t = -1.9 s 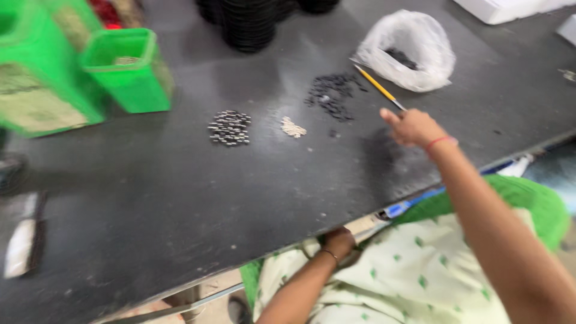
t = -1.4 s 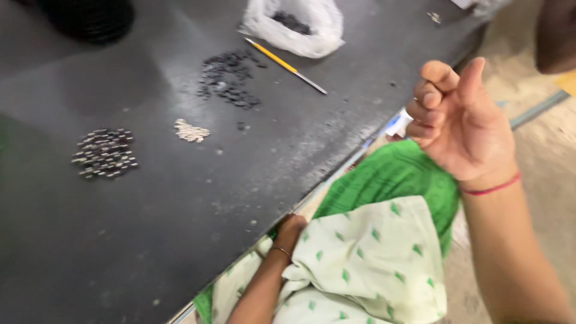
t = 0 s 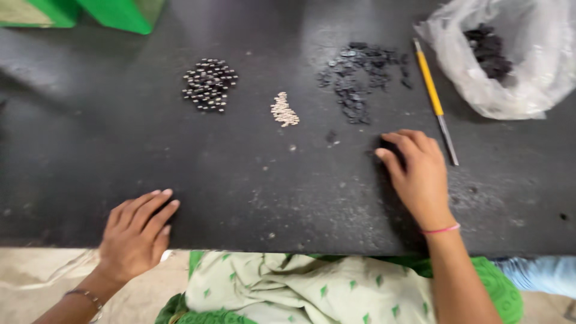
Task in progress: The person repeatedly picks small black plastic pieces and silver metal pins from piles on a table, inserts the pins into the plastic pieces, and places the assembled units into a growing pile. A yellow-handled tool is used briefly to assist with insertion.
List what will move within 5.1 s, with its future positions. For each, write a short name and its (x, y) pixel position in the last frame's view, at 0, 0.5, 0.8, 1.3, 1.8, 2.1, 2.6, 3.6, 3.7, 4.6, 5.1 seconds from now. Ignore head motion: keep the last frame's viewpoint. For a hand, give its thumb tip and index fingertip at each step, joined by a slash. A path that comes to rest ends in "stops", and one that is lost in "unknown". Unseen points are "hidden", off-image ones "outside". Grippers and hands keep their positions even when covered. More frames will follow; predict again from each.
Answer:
small black plastic piece: hidden hidden hidden hidden hidden (335, 73) (328, 67) hidden hidden (294, 89) (295, 91)
left hand: (166, 225)/(173, 202) (242, 118)/(235, 87) (273, 13)/outside (281, 22)/(280, 12) (290, 34)/(292, 29) (293, 35)/(297, 30) (293, 27)/(296, 27) (284, 37)/(286, 26) (277, 58)/(279, 44) (288, 81)/(290, 73) (291, 83)/(294, 76)
right hand: (379, 151)/(388, 137) (379, 109)/(382, 102) (364, 13)/(336, 18) (379, 44)/(373, 43) (317, 87)/(319, 74) (343, 73)/(345, 64) (327, 62)/(329, 55) (290, 101)/(289, 95) (293, 96)/(294, 90) (304, 92)/(307, 89) (302, 92)/(304, 82)

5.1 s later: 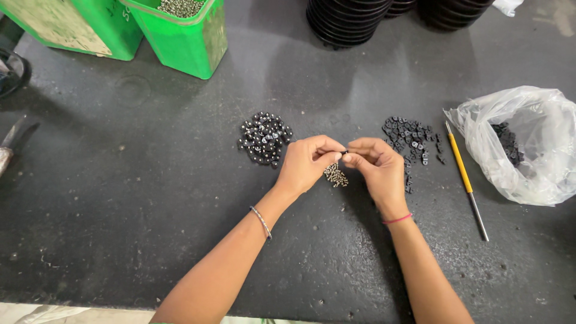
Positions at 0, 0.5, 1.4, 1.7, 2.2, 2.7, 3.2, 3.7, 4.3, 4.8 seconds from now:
small black plastic piece: (346, 152) (348, 150) (330, 133) (333, 141) (343, 148) (345, 154) hidden hidden hidden hidden
small black plastic piece: hidden hidden hidden hidden hidden hidden hidden hidden (333, 148) (323, 140)
left hand: (349, 147)/(352, 141) (356, 144)/(361, 136) (339, 125)/(341, 117) (342, 134)/(340, 130) (347, 146)/(345, 141) (345, 153)/(345, 148) (282, 127)/(281, 127) (314, 144)/(314, 138) (332, 144)/(330, 139) (326, 136)/(326, 128)
right hand: (347, 152)/(350, 143) (349, 147)/(354, 146) (337, 154)/(337, 150) (357, 147)/(353, 140) (351, 153)/(352, 146) (350, 158)/(350, 151) (397, 138)/(399, 129) (383, 143)/(384, 135) (344, 151)/(341, 144) (350, 145)/(349, 144)

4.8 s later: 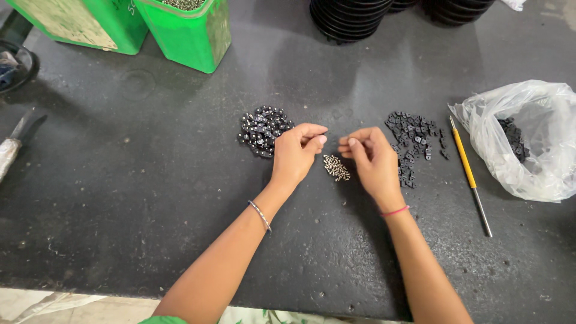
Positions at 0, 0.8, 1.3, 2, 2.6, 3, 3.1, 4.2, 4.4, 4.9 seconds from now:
small black plastic piece: (325, 134) (341, 143) (346, 145) (316, 121) (322, 127) (323, 128) (325, 129) (341, 145) (343, 147) (344, 150)
left hand: (328, 130)/(328, 122) (340, 144)/(338, 138) (346, 146)/(346, 139) (322, 118)/(325, 109) (326, 127)/(327, 117) (328, 127)/(328, 117) (328, 128)/(329, 118) (342, 145)/(343, 140) (343, 148)/(343, 145) (343, 151)/(343, 147)
right hand: (352, 139)/(351, 138) (347, 148)/(347, 141) (351, 147)/(349, 139) (325, 161)/(328, 153) (329, 161)/(328, 152) (328, 156)/(331, 152) (328, 159)/(330, 152) (349, 148)/(346, 138) (349, 150)/(346, 141) (348, 151)/(348, 147)

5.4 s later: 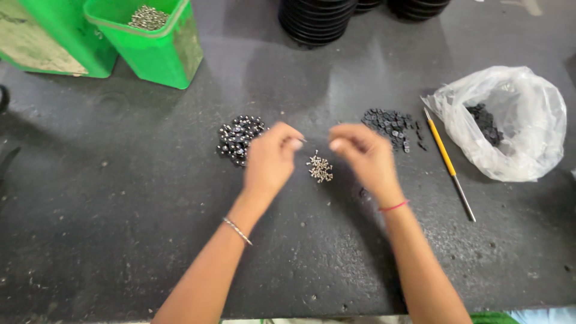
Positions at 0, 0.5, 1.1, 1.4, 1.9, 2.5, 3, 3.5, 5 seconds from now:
small black plastic piece: hidden hidden (319, 146) (312, 143) (300, 137) (313, 144) (319, 146) (325, 143) (327, 151)
left hand: (297, 140)/(297, 136) (274, 135)/(274, 121) (317, 147)/(313, 139) (304, 133)/(306, 126) (299, 131)/(299, 121) (311, 142)/(311, 135) (315, 146)/(317, 142) (323, 141)/(324, 134) (328, 154)/(328, 148)
right hand: (337, 146)/(337, 136) (371, 148)/(373, 140) (330, 147)/(327, 139) (322, 151)/(316, 145) (322, 157)/(314, 150) (327, 148)/(328, 142) (324, 150)/(326, 144) (332, 152)/(330, 143) (334, 153)/(334, 145)

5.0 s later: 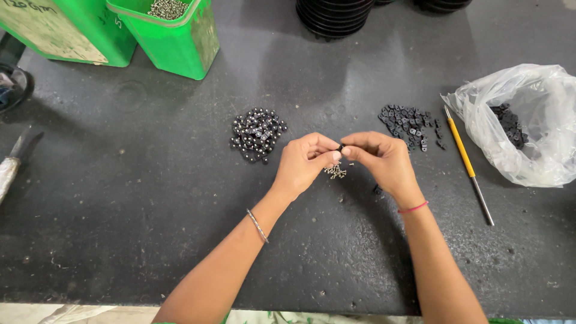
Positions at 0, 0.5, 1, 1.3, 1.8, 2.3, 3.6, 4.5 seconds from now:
small black plastic piece: hidden hidden hidden (345, 151) (331, 144) (333, 143) (344, 136) (336, 140)
small silver metal pin: (351, 165) (351, 165) (351, 165) (351, 165) (348, 162) (340, 149) hidden hidden
left hand: (342, 150)/(342, 144) (273, 120)/(272, 116) (305, 138)/(306, 132) (340, 154)/(337, 140) (333, 142)/(332, 133) (333, 139)/(333, 133) (338, 148)/(338, 142) (335, 141)/(336, 135)
right hand: (348, 150)/(348, 142) (398, 124)/(399, 116) (381, 150)/(383, 142) (355, 154)/(354, 146) (353, 164)/(347, 155) (345, 153)/(346, 145) (348, 147)/(348, 148) (343, 146)/(341, 138)

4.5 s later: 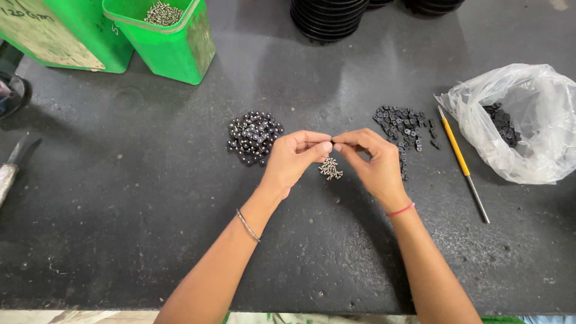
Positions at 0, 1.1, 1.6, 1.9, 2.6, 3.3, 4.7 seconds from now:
small black plastic piece: (332, 141) (329, 140) (331, 140) (335, 143) (314, 126) (325, 135) hidden
left hand: (331, 142)/(332, 136) (323, 136)/(325, 130) (328, 140)/(329, 134) (330, 143)/(330, 140) (311, 120)/(313, 113) (324, 135)/(325, 129) (255, 119)/(256, 118)
right hand: (339, 147)/(337, 139) (337, 147)/(335, 141) (337, 145)/(338, 140) (339, 146)/(335, 139) (326, 158)/(326, 146) (342, 142)/(341, 135) (409, 122)/(411, 116)

